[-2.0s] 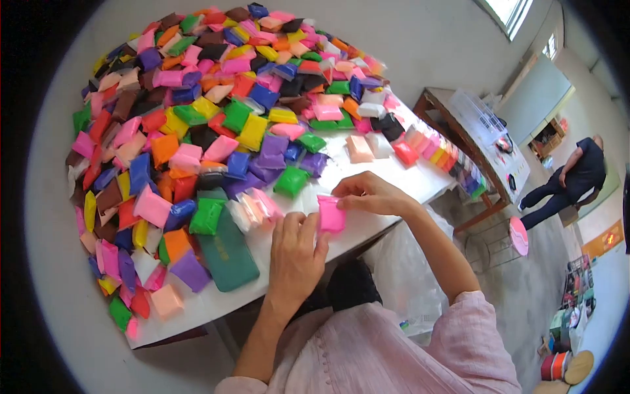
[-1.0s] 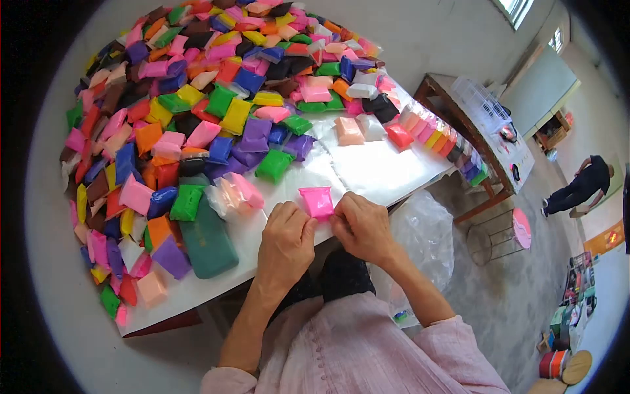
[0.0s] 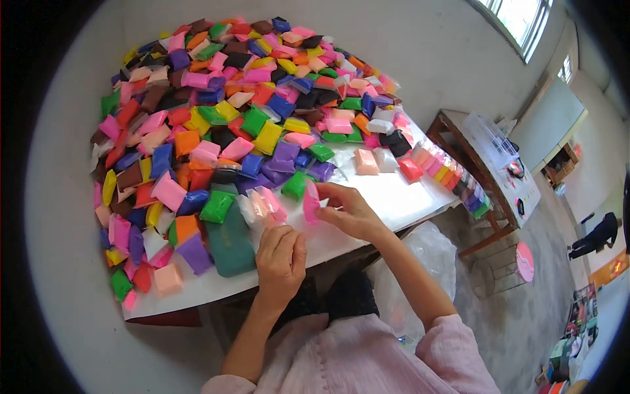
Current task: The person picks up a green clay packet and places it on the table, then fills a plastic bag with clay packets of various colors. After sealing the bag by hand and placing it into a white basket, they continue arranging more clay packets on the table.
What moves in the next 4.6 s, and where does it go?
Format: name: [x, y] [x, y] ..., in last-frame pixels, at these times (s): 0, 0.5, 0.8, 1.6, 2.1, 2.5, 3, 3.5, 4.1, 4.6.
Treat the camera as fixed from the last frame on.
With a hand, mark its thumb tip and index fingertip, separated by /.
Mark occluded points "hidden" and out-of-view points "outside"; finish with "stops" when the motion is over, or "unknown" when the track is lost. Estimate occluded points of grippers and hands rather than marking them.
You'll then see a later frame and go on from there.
bright pink clay packet: [311, 203] [284, 196] [287, 195] hidden hidden hidden [294, 195] stops
yellow clay packet: [268, 137] [268, 137] [268, 137] [268, 137] [268, 137] [271, 138] [345, 206] [352, 220] [354, 221] [353, 227]
green clay packet: [295, 185] [295, 185] [295, 185] [295, 185] [295, 185] [295, 185] [295, 185] [295, 185] [295, 185] [312, 195]
left hand: [303, 238]/[299, 237] [304, 239]/[301, 241] [305, 239]/[302, 242] [288, 218]/[289, 190] [286, 218]/[287, 191] [290, 214]/[291, 188] [300, 217]/[300, 190] [348, 238]/[339, 228] [345, 240]/[341, 243] [341, 241]/[340, 238]
right hand: [316, 212]/[309, 189] [297, 210]/[287, 182] [298, 211]/[289, 179] [294, 215]/[287, 181] [303, 159]/[297, 141] [276, 133]/[282, 118] [349, 227]/[345, 213] [361, 239]/[372, 230] [364, 239]/[375, 239] [321, 202]/[308, 187]

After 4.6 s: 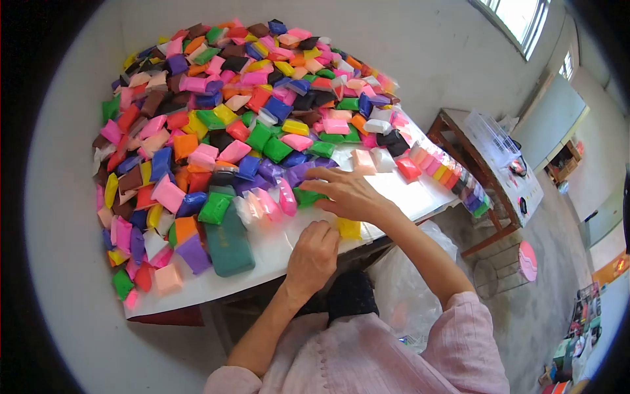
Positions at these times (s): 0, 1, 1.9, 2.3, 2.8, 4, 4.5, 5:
yellow clay packet: [348, 228] [324, 191] [318, 205] [305, 202] [292, 192] stops
green clay packet: [307, 196] [323, 173] stops
left hand: [337, 241]/[335, 239] [288, 194]/[287, 173] [285, 206]/[283, 172] [284, 205]/[281, 172] [283, 207]/[282, 170] [341, 235]/[337, 232] stops
right hand: [317, 203]/[304, 188] [320, 215]/[316, 192] [327, 201]/[326, 192] [311, 218]/[314, 198] [294, 208]/[290, 184] [373, 186]/[372, 177] [355, 184]/[356, 169] [352, 202]/[355, 200]

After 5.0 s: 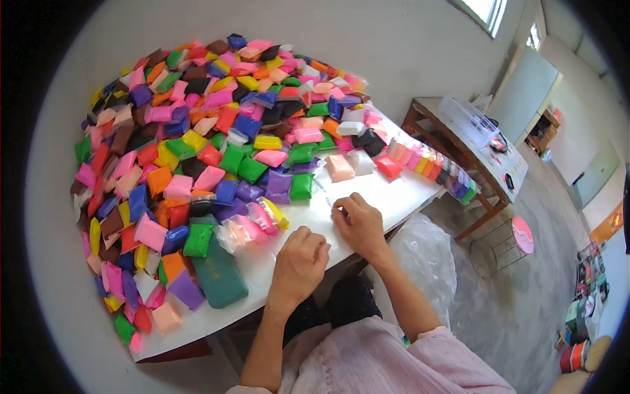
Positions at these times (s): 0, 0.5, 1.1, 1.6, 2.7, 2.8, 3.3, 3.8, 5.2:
orange clay packet: hidden hidden hidden hidden [199, 187] [201, 178] [334, 222] [335, 228] [340, 236]
left hand: [326, 247]/[322, 244] [325, 247]/[323, 245] [325, 245]/[323, 245] [324, 246]/[320, 244] [323, 247]/[320, 241] [323, 248]/[320, 242] [322, 246]/[311, 233] [326, 242]/[319, 238] [327, 248]/[324, 248]
right hand: [335, 211]/[338, 209] [337, 211]/[339, 209] [338, 211]/[341, 209] [305, 189]/[305, 183] [206, 187]/[199, 183] [208, 165]/[203, 162] [341, 203]/[342, 204] [345, 244]/[353, 236] [337, 215]/[343, 215]

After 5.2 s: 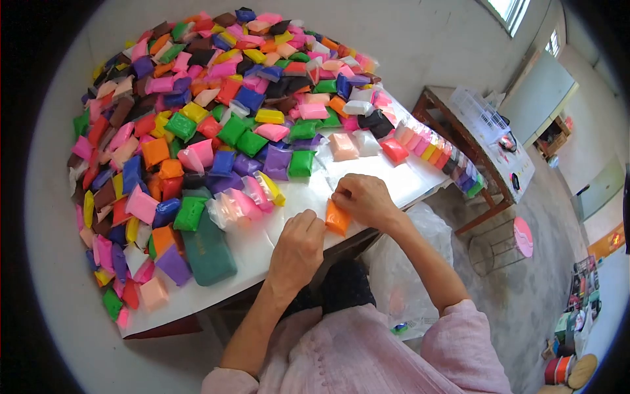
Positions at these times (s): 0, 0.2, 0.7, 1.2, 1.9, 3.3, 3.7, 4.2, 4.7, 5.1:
orange clay packet: [338, 218] [332, 213] [333, 213] [330, 215] [336, 209] [279, 180] [279, 181] stops
left hand: [323, 230]/[320, 230] [323, 229]/[319, 227] [322, 231]/[318, 231] [320, 231]/[319, 226] [320, 227]/[315, 222] [220, 202]/[223, 181] [275, 209]/[253, 156] [268, 214]/[262, 171] [264, 218]/[265, 160] [326, 237]/[326, 232]
right hand: [336, 195]/[342, 196] [338, 206]/[334, 186] [351, 221]/[349, 185] [335, 245]/[329, 206] [350, 215]/[329, 207] [291, 195]/[285, 167] [290, 197]/[281, 172] [289, 199]/[281, 174] stops

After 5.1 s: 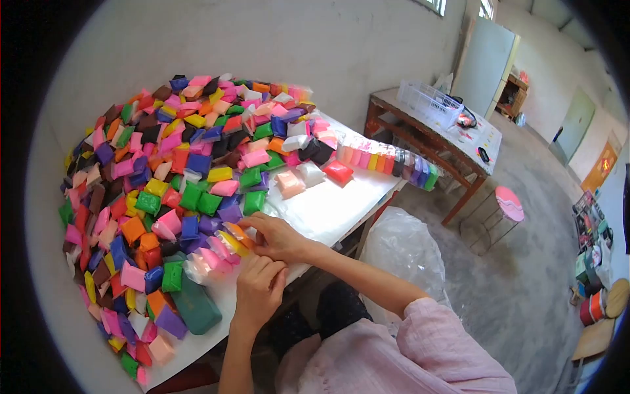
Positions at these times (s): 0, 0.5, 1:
right hand: [253, 247]/[240, 224] [275, 221]/[263, 205] [282, 140]/[282, 138]

